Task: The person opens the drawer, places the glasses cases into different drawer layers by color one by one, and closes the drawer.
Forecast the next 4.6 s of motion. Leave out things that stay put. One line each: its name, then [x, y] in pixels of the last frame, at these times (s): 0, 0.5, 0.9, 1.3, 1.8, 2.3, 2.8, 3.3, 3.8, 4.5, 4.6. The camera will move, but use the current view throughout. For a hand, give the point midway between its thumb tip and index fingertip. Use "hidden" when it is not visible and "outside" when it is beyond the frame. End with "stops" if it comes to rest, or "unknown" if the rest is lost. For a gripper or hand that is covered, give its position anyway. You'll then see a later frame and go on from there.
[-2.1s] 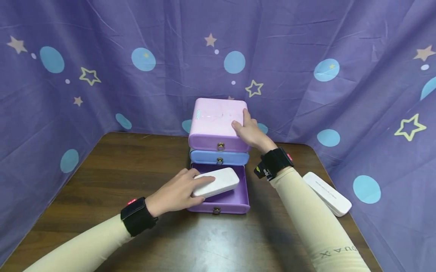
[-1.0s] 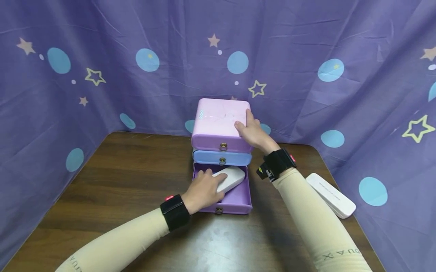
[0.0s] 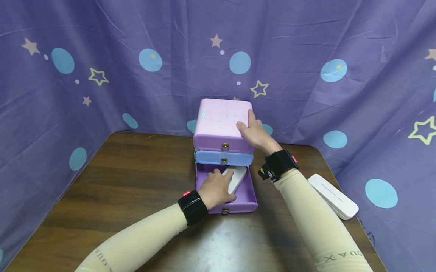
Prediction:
left hand: [238, 188] [244, 191] [247, 191] [249, 189] [250, 188] [248, 188] [244, 179] [223, 125] [210, 106] [217, 112] [217, 112]

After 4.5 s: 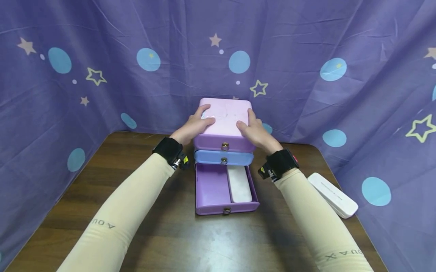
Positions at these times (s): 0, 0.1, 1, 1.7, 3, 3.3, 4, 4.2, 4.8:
white glasses case with lettering: [333, 195] [333, 195] [333, 195] [333, 195] [327, 193] [327, 193] [326, 194] [325, 193] [313, 188]
right hand: [249, 114] [250, 113] [281, 135] [321, 164] [332, 195] [333, 198] [334, 199] [332, 198] [320, 192]

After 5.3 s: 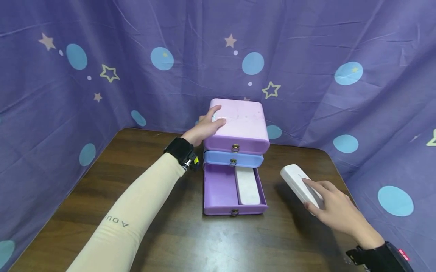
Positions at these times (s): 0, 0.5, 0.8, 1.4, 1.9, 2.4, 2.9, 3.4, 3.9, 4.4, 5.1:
white glasses case with lettering: [302, 187] [279, 186] [264, 185] [241, 187] [232, 184] [225, 182] [224, 182] [222, 183] stops
right hand: [310, 193] [286, 191] [271, 190] [246, 190] [237, 187] [229, 183] [226, 183] [222, 187] [218, 187] [217, 189] [223, 187]

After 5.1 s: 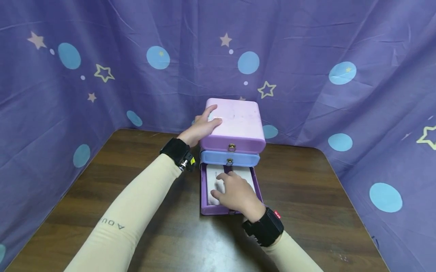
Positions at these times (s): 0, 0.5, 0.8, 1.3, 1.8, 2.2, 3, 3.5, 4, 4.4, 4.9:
purple drawer: [231, 190] [231, 190] [231, 190] [231, 190] [231, 190] [231, 190] [231, 189] [229, 187] [227, 182] [227, 179] [227, 176]
right hand: [219, 187] [243, 186] [255, 198] [249, 223] [243, 222] [240, 220] [233, 218] [230, 214] [227, 204] [226, 197] [226, 191]

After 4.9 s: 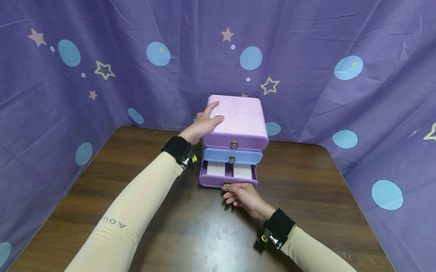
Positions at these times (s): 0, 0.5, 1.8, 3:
right hand: [229, 189] [229, 185] [229, 175] [229, 172]

